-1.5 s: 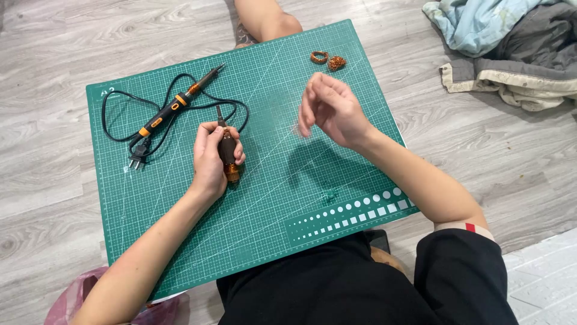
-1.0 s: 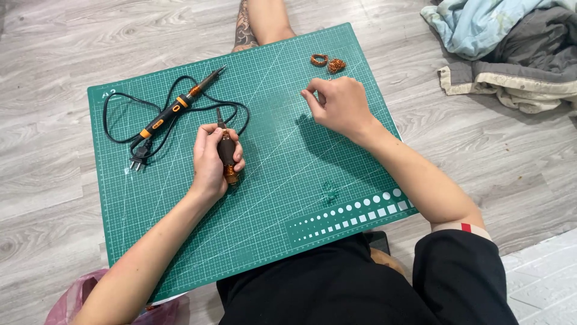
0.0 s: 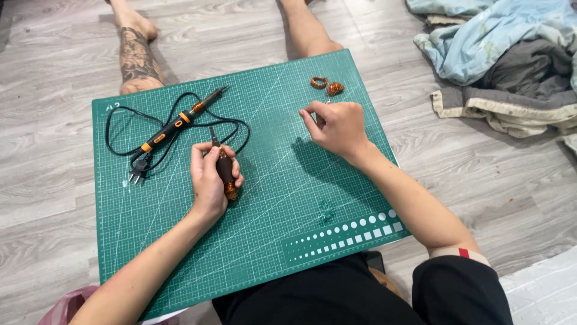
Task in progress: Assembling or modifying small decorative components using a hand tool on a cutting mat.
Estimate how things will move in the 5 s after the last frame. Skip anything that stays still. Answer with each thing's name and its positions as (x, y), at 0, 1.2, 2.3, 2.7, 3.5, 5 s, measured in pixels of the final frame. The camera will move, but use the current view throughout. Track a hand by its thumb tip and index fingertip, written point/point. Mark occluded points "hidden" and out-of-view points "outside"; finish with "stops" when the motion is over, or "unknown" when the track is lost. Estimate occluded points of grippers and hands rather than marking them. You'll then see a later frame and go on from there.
dark-handled pointed tool with copper wire wrapping: (225, 167) (184, 158) (233, 179) (235, 183) (245, 192) (246, 192)
left hand: (215, 147)/(215, 145) (165, 140)/(163, 140) (246, 171)/(243, 164) (249, 180)/(248, 173) (264, 189)/(256, 179) (262, 196)/(258, 179)
right hand: (306, 111)/(310, 115) (340, 97)/(352, 91) (251, 177)/(243, 163) (255, 179)/(252, 180) (257, 174)/(267, 175) (261, 172)/(268, 171)

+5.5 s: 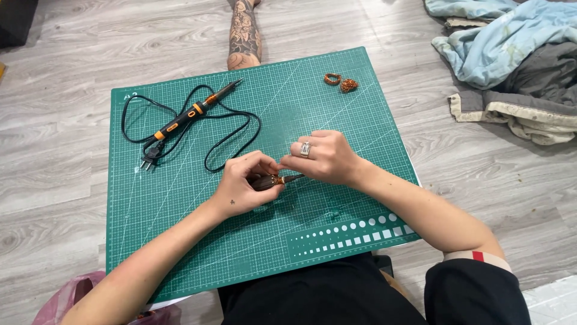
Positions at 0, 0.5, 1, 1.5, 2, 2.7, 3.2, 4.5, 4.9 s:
dark-handled pointed tool with copper wire wrapping: (264, 182) (261, 177) (254, 166) (253, 166) (256, 171) (266, 189) (265, 187) (250, 167) (261, 180)
left hand: (282, 185)/(279, 171) (279, 173)/(275, 169) (267, 159)/(263, 156) (267, 156)/(264, 154) (269, 165)/(266, 161) (285, 190)/(278, 177) (284, 188)/(281, 173) (263, 155)/(260, 155) (279, 178)/(275, 175)
right hand: (279, 159)/(290, 161) (272, 163)/(292, 168) (284, 154)/(282, 156) (286, 163)/(284, 165) (284, 172)/(284, 172) (277, 174)/(288, 172) (276, 169)/(296, 174) (277, 170)/(268, 172) (281, 164)/(281, 164)

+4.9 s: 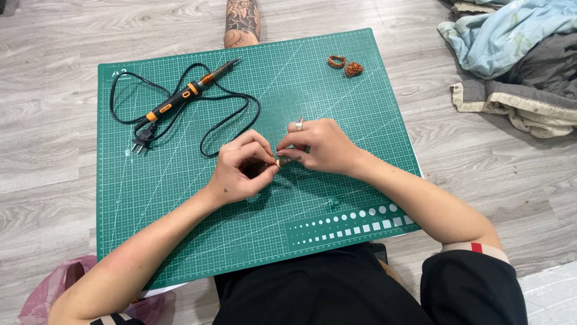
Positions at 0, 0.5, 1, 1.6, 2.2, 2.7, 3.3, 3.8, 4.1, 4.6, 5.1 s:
dark-handled pointed tool with copper wire wrapping: (259, 167) (262, 167) (250, 153) (259, 167) (255, 159) (251, 153) (263, 172) (261, 167) (260, 164) (252, 157) (262, 172)
left hand: (277, 165)/(273, 163) (277, 168)/(274, 158) (262, 145)/(263, 143) (277, 166)/(274, 162) (270, 155)/(269, 150) (265, 147)/(260, 145) (280, 178)/(276, 144) (278, 166)/(277, 162) (275, 163)/(274, 155) (268, 152)/(263, 145) (282, 176)/(279, 155)

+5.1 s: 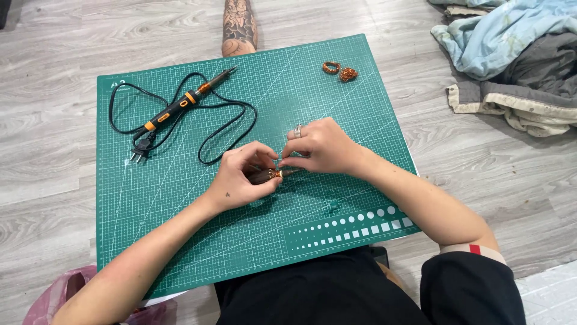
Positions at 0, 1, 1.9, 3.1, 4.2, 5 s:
dark-handled pointed tool with copper wire wrapping: (260, 177) (256, 169) (246, 160) (259, 176) (250, 162) (253, 167)
left hand: (279, 180)/(276, 159) (272, 159)/(271, 157) (255, 147)/(254, 146) (279, 178)/(274, 163) (260, 155)/(263, 153) (266, 162)/(267, 159)
right hand: (279, 161)/(287, 157) (274, 157)/(288, 156) (277, 158)/(273, 161) (279, 151)/(285, 153) (279, 158)/(279, 161) (296, 157)/(284, 164)

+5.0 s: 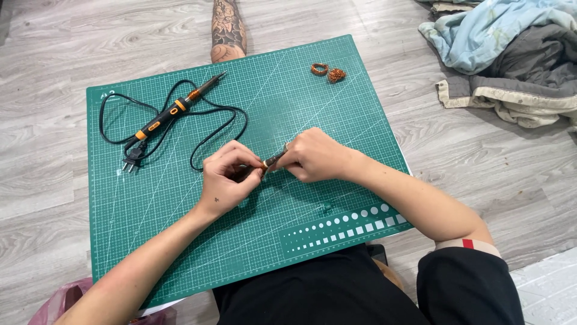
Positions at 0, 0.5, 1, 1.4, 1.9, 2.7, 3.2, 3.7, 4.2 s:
dark-handled pointed tool with copper wire wrapping: (246, 172) (254, 181) (257, 181) (251, 176) (249, 174) (254, 184) (258, 184) (258, 184) (251, 177)
left hand: (259, 166)/(259, 164) (268, 184)/(268, 167) (272, 185)/(276, 162) (264, 174)/(263, 165) (264, 169)/(266, 160) (270, 182)/(270, 175) (274, 184)/(274, 170) (272, 181)/(273, 165) (266, 175)/(263, 165)
right hand: (289, 161)/(277, 168) (273, 158)/(276, 156) (272, 161)/(287, 157) (273, 163)/(287, 160) (271, 164)/(283, 162) (275, 163)/(279, 164) (270, 163)/(282, 161) (270, 165)/(281, 164) (268, 167)/(281, 167)

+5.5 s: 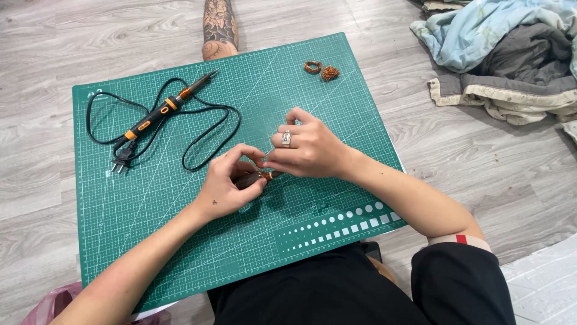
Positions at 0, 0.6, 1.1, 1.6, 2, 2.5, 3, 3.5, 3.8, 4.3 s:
dark-handled pointed tool with copper wire wrapping: (248, 181) (239, 170) (240, 174) (247, 182) (248, 180) (237, 171) (243, 179) (249, 189) stops
left hand: (263, 180)/(262, 159) (253, 163)/(254, 162) (255, 169)/(254, 165) (260, 182)/(261, 175) (262, 181)/(262, 173) (246, 160)/(248, 158) (261, 176)/(255, 172) (267, 191)/(264, 186) stops
right hand: (263, 159)/(275, 156) (261, 161)/(268, 161) (283, 156)/(272, 167) (267, 154)/(267, 149) (262, 160)/(272, 160) (265, 164)/(267, 166) (271, 162)/(265, 161) (270, 163)/(264, 162) (265, 160)/(259, 162) (264, 158)/(260, 161)

